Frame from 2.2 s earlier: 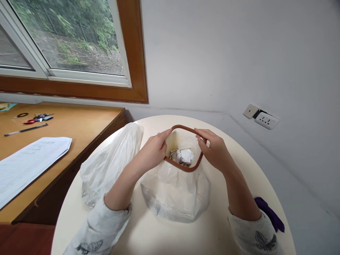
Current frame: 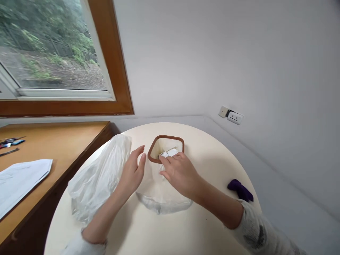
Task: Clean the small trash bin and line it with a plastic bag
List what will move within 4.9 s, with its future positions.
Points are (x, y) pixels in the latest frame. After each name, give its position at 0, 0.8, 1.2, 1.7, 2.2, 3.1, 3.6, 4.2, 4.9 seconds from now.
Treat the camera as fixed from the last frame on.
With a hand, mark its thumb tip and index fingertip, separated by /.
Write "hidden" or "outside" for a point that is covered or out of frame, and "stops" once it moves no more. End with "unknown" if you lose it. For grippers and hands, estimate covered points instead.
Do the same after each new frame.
small cream trash bin: (165, 166) (195, 128) (193, 134) (192, 135) (172, 125) (144, 142) stops
brown bin rim ring: (166, 149) (199, 111) (196, 117) (195, 118) (175, 108) (145, 128) stops
white liner bag with paper scraps: (164, 183) (192, 136) (191, 142) (191, 142) (170, 135) (145, 149) (148, 150) stops
purple cloth: (241, 190) (241, 190) (241, 190) (241, 190) (241, 190) (236, 191) (234, 192) (150, 187) (140, 179)
left hand: (145, 154)/(146, 146) (152, 176)/(154, 171) (152, 178)/(155, 172) (158, 184)/(160, 180) (160, 189)/(163, 181) (156, 191)/(160, 182) (159, 196)/(165, 189) (166, 224)/(174, 226) (153, 229)/(158, 198)
right hand: (162, 171)/(161, 164) (206, 124)/(201, 125) (204, 128)/(200, 129) (203, 129)/(199, 130) (178, 120)/(175, 119) (154, 140)/(150, 128) (231, 194)/(229, 182) (152, 193)/(143, 183) (183, 206)/(175, 186)

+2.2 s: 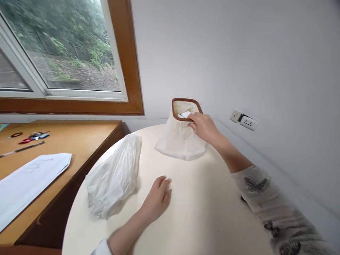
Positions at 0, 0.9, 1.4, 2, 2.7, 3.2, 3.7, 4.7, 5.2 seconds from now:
small cream trash bin: (184, 127) (156, 143) stops
brown bin rim ring: (187, 110) (156, 129) stops
white liner bag with paper scraps: (181, 137) (156, 150) (159, 151) stops
purple cloth: (243, 199) (246, 201) (247, 201) (159, 188) (149, 179) stops
left hand: (171, 191)/(173, 183) (166, 192)/(170, 184) (170, 198)/(176, 191) (178, 228)/(186, 231) (164, 231)/(169, 201) unknown
right hand: (192, 123)/(188, 122) (166, 141)/(163, 129) (245, 203)/(243, 190) (162, 194)/(153, 183) (193, 211)/(186, 189) unknown

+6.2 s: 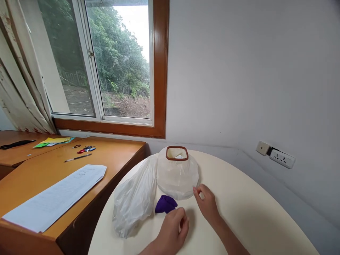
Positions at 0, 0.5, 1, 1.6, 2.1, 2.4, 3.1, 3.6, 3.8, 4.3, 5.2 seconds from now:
small cream trash bin: (177, 168) (176, 167) (183, 176) (189, 203) (190, 205) (192, 206) (189, 206) (190, 206) stops
brown bin rim ring: (177, 153) (177, 153) (188, 162) (191, 187) (190, 185) (192, 183) (188, 186) (190, 184) (192, 181) (232, 172) (245, 209)
white liner bag with paper scraps: (177, 175) (175, 176) (183, 185) (192, 214) (194, 216) (196, 217) (195, 219) (196, 218) (196, 218) (196, 213) (195, 212)
left hand: (185, 220)/(184, 226) (178, 207)/(175, 213) (174, 200)/(174, 196) (192, 225)/(176, 184) (190, 224)/(174, 185) (187, 226)/(174, 185) (189, 227)/(182, 194) (192, 226)/(181, 191) (192, 226)/(179, 189) (192, 227)/(179, 189) (192, 222)/(181, 190)
right hand: (195, 189)/(197, 196) (174, 159)/(174, 159) (186, 170)/(186, 174) (199, 206)/(198, 208) (199, 199)/(198, 202) (201, 194)/(200, 198) (194, 200)/(197, 206) (196, 199)/(198, 205) (199, 196)/(199, 199) (232, 178)/(232, 183) (238, 187)/(237, 186)

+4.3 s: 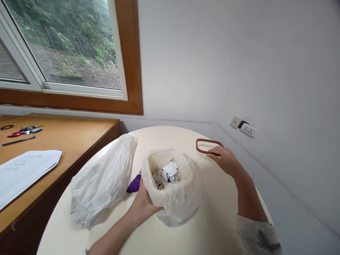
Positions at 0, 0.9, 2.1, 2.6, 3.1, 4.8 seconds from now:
small cream trash bin: (167, 186) (168, 185) (167, 183) (169, 183) (169, 181) (175, 202)
brown bin rim ring: (210, 147) (217, 177) (229, 189) stops
white liner bag with paper scraps: (172, 190) (172, 188) (170, 191) (171, 193) (170, 189) (184, 181)
left hand: (166, 206)/(153, 171) (167, 202)/(155, 171) (158, 193)/(151, 169) (155, 189)/(154, 172) (144, 183)/(147, 170) unknown
right hand: (209, 154)/(209, 158) (213, 160)/(212, 159) (213, 171)/(212, 166) unknown

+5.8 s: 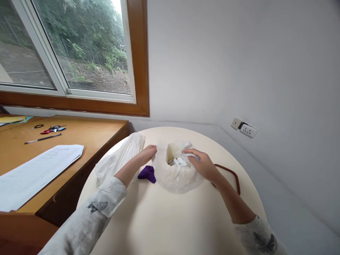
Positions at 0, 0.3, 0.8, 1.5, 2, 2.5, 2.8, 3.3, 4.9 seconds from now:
small cream trash bin: (179, 164) (179, 164) (179, 164) (179, 164) (179, 164) (179, 164) (179, 164) (179, 164) (174, 150)
white liner bag with paper scraps: (178, 166) (176, 161) (177, 145) (179, 140) (179, 134) (181, 135) (180, 136) (176, 130) hidden
left hand: (163, 151)/(165, 151) (167, 147)/(170, 145) (146, 133)/(150, 130) (135, 132)/(135, 131) (132, 119)/(128, 121) (132, 122)/(136, 120) (133, 116)/(135, 117) unknown
right hand: (190, 157)/(183, 152) (190, 153)/(181, 150) (214, 137)/(209, 129) (226, 140)/(226, 128) (228, 131)/(227, 128) (237, 129)/(233, 125) (234, 124)/(224, 126) (209, 134)/(206, 138) unknown

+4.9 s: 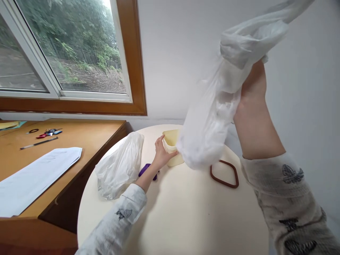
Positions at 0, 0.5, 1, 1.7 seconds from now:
small cream trash bin: (173, 147) (173, 142) (171, 140) (169, 138)
white liner bag with paper scraps: hidden (205, 145) (176, 159) (165, 181)
left hand: (178, 153)/(165, 135) (166, 142)/(153, 127) (193, 161)/(193, 157) (172, 163)/(168, 175)

